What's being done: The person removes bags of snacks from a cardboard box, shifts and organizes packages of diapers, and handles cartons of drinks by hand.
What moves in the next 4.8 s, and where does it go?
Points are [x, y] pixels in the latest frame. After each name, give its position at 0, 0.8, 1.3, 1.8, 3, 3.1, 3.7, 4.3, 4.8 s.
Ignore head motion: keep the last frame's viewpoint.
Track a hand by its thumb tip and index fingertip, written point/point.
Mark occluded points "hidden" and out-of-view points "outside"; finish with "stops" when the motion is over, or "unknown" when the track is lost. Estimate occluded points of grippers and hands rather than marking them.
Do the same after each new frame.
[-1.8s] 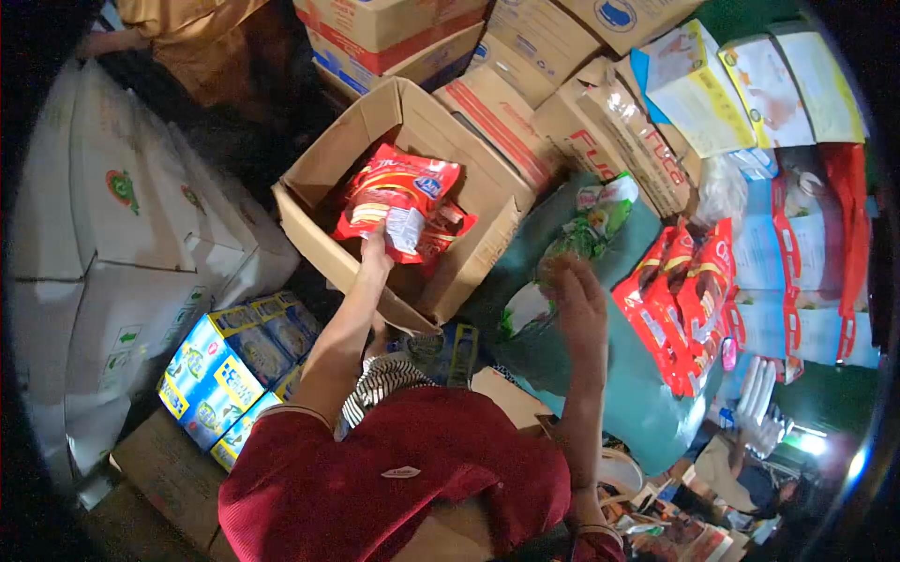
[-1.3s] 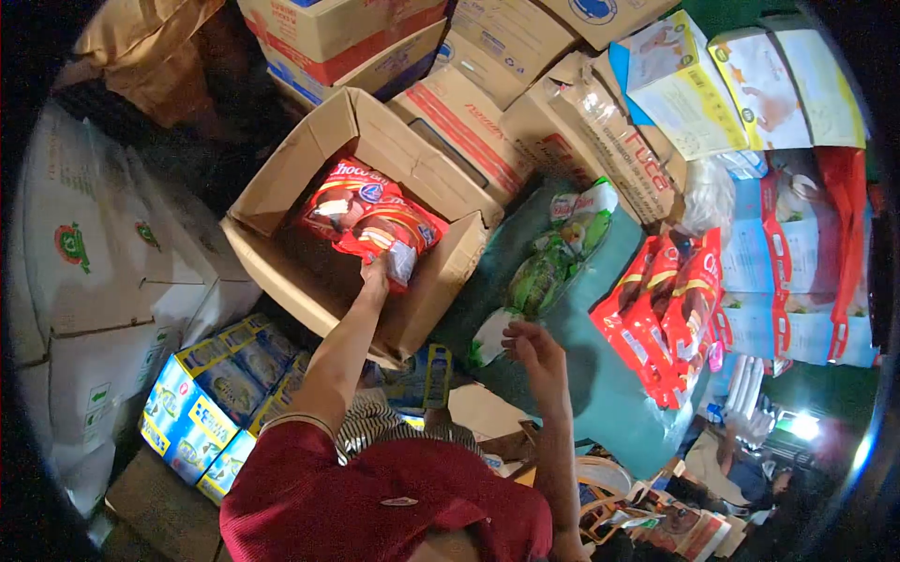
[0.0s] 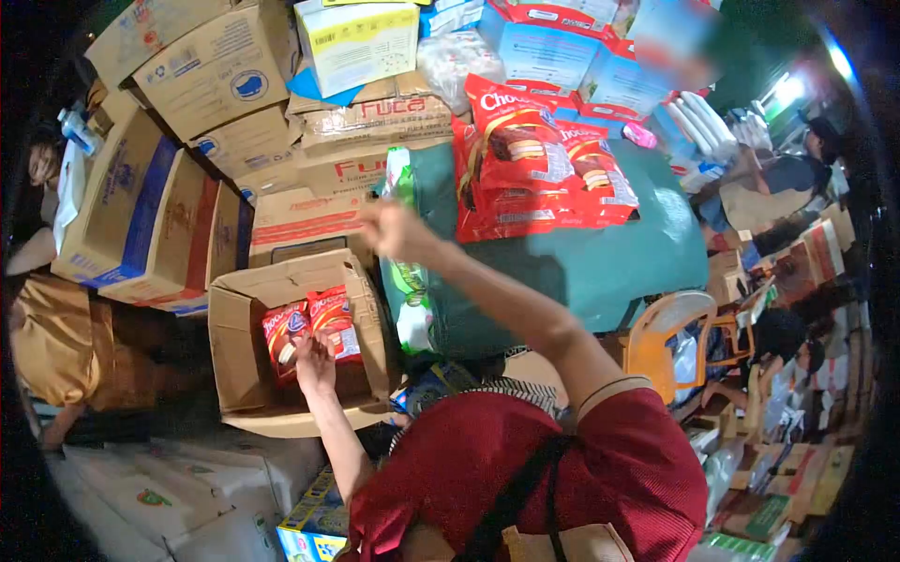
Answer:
red Choco-BH snack bag: [517, 140] [527, 136] [405, 107] [217, 375] [236, 373] [237, 373] [289, 377] [315, 302] [328, 272]
left hand: [306, 339]/[307, 334] [326, 344]/[326, 331] [327, 338]/[326, 317] [224, 431]/[226, 397] [232, 420]/[231, 397] [232, 420]/[231, 396] [265, 419]/[256, 394] [285, 402]/[296, 385] [322, 365]/[315, 340]
right hand: [367, 231]/[363, 221] [493, 130]/[508, 116] [463, 151]/[448, 116] [255, 440]/[225, 424] [305, 305]/[288, 301] [303, 307]/[285, 304] [315, 321]/[298, 302] [345, 242]/[340, 244] [361, 228]/[347, 229]

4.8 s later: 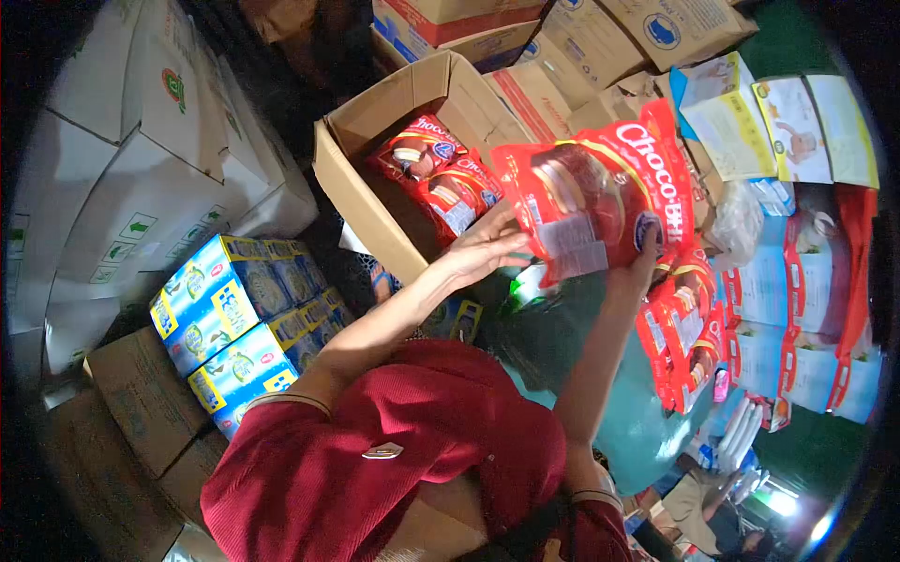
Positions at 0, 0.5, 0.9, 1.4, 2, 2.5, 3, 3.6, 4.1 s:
red Choco-BH snack bag: [593, 200] [473, 144] [414, 165] [463, 44] [472, 114] [478, 134] [435, 154] [425, 133] [425, 133]
left hand: [521, 236]/[526, 210] [436, 183]/[432, 170] [406, 169]/[398, 166] [414, 85]/[413, 71] [400, 162]/[400, 138] [416, 174]/[421, 160] [424, 181]/[426, 177] [413, 152]/[420, 149] [397, 151]/[402, 153]
right hand: [656, 226]/[641, 208] [538, 173]/[533, 164] [542, 189]/[531, 182] [528, 156]/[491, 153] [552, 139]/[512, 116] [552, 155]/[515, 136] [525, 210]/[514, 207] [514, 226]/[504, 220] [487, 171]/[481, 170]

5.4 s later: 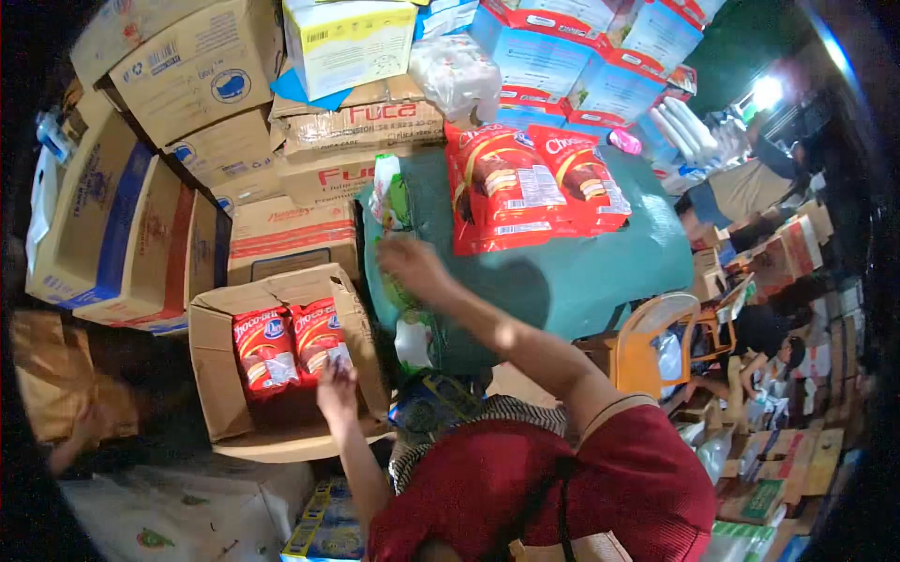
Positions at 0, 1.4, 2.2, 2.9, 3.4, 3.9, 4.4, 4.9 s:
red Choco-BH snack bag: [509, 174] [290, 329] [220, 367] [239, 367] [249, 380] [247, 370] [242, 368] [246, 386]
left hand: [325, 368]/[327, 356] [246, 473]/[247, 424] [250, 454]/[226, 441] [224, 470]/[221, 456] [229, 461]/[218, 457] [225, 465]/[221, 443] [263, 432]/[250, 428] [252, 449]/[235, 433]
right hand: [382, 254]/[381, 252] [260, 264]/[243, 277] [310, 289]/[276, 319] [252, 352]/[236, 325] [262, 342]/[247, 324] [276, 323]/[258, 324] [275, 365]/[260, 322] [293, 328]/[279, 321]

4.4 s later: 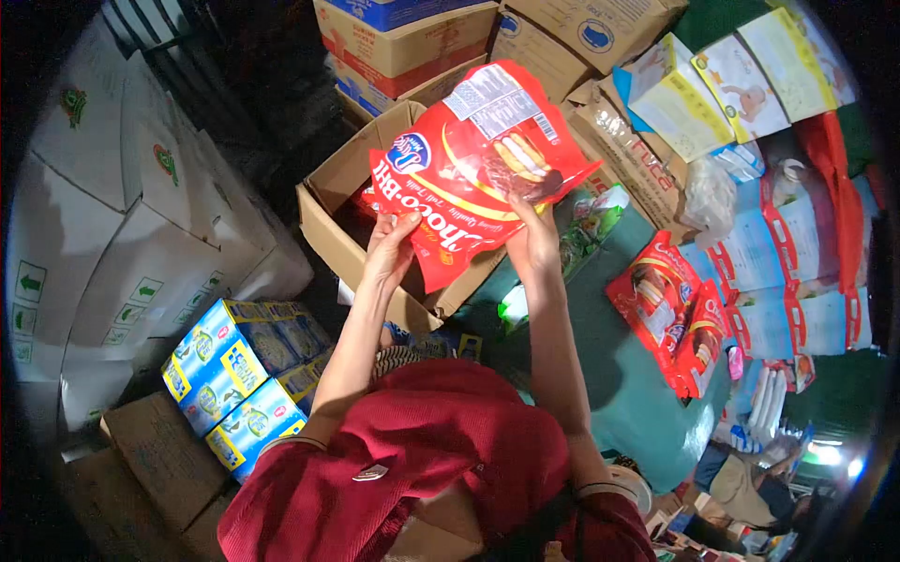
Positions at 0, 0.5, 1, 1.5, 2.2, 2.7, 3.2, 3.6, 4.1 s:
red Choco-BH snack bag: [475, 169] [456, 179] [457, 244] [410, 201] [444, 217] [455, 224] [489, 225] [543, 255] [543, 255]
left hand: [417, 215]/[406, 202] [383, 213]/[375, 192] [440, 264]/[427, 193] [397, 209]/[395, 207] [427, 225]/[432, 227] [451, 247]/[447, 249] [468, 212]/[470, 212] [541, 273]/[546, 268] [530, 255]/[536, 249]
right hand: [515, 196]/[530, 167] [543, 197]/[528, 183] [488, 230]/[482, 211] [469, 193]/[470, 174] [501, 238]/[499, 229] [499, 237]/[498, 230] [570, 237]/[566, 230] [686, 331]/[686, 323] [695, 342]/[693, 326]

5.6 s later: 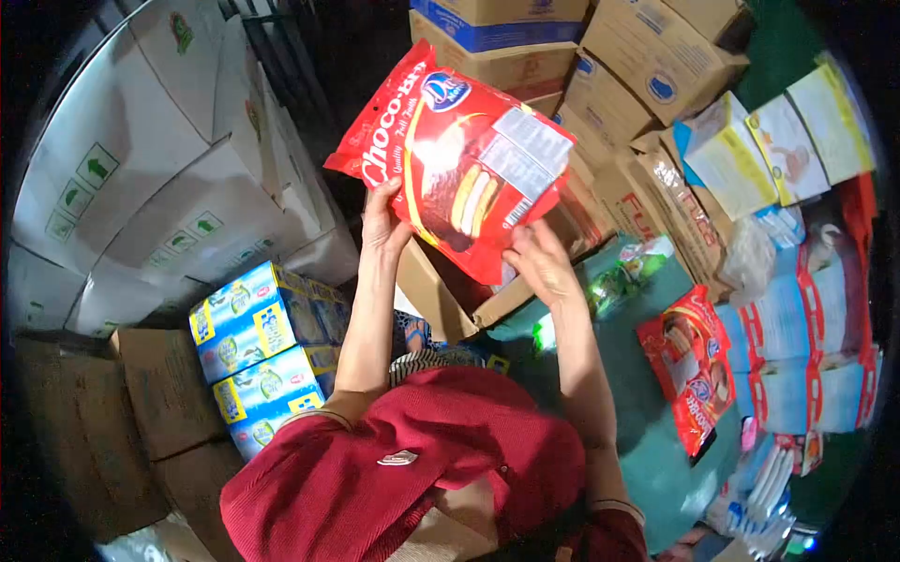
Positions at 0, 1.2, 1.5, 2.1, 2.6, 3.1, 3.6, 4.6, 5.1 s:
red Choco-BH snack bag: [457, 166] [513, 194] [505, 200] [513, 252] [593, 221] [533, 234] [466, 216] [463, 221] [464, 209]
left hand: [396, 182]/[402, 164] [409, 166]/[432, 158] [414, 164]/[437, 158] [457, 162]/[471, 157] [495, 223]/[499, 204] [485, 231]/[486, 220] [445, 205]/[449, 203] [446, 207]/[447, 212] [455, 186]/[459, 189]
right hand: [511, 229]/[508, 209] [637, 234]/[628, 221] [632, 236]/[627, 221] [560, 260]/[571, 237] [631, 250]/[635, 239] [563, 236]/[567, 230] [510, 234]/[499, 231] [522, 259]/[520, 259] [559, 247]/[557, 246]

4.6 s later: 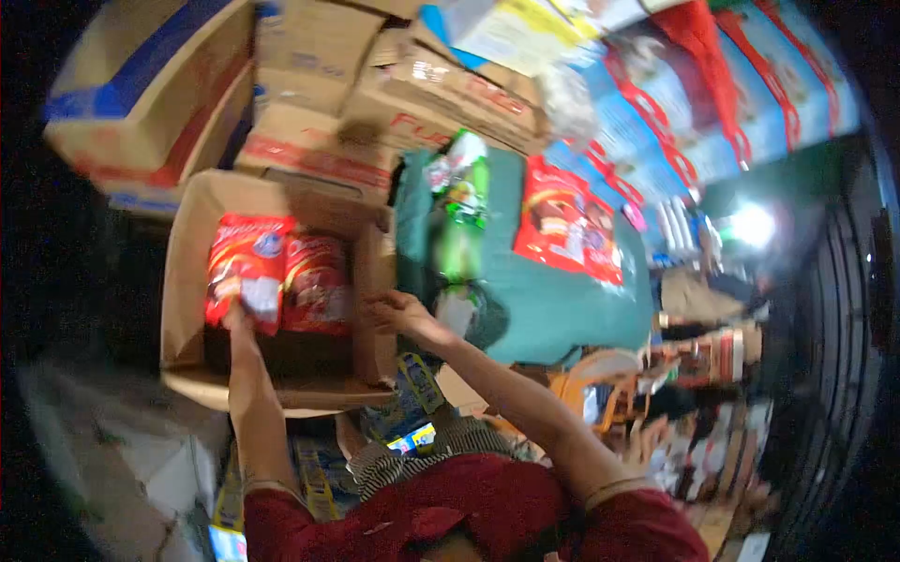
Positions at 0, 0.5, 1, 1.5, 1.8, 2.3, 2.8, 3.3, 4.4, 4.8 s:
red Choco-BH snack bag: [249, 270] [242, 269] [228, 265] stops
red Choco-BH snack bag: [554, 214] [554, 214] [552, 216] [561, 210] [540, 181] [399, 458] [345, 434] [318, 423] [303, 288] [309, 281]
left hand: [233, 291]/[236, 293] [230, 287]/[234, 281] [428, 294]/[422, 284] [423, 312]/[421, 304] [386, 311]/[390, 305] [251, 555]/[209, 475] [300, 507]/[268, 478] [300, 501]/[267, 478] [299, 315]/[298, 305] [313, 306]/[318, 303]
right hand: [376, 307]/[368, 303] [409, 270]/[400, 265] [548, 227]/[535, 229] [575, 226]/[571, 221] [551, 200]/[547, 185] [456, 406]/[374, 372] [451, 384]/[379, 353] [419, 309]/[375, 299] [406, 291]/[391, 289] [444, 287]/[429, 286]

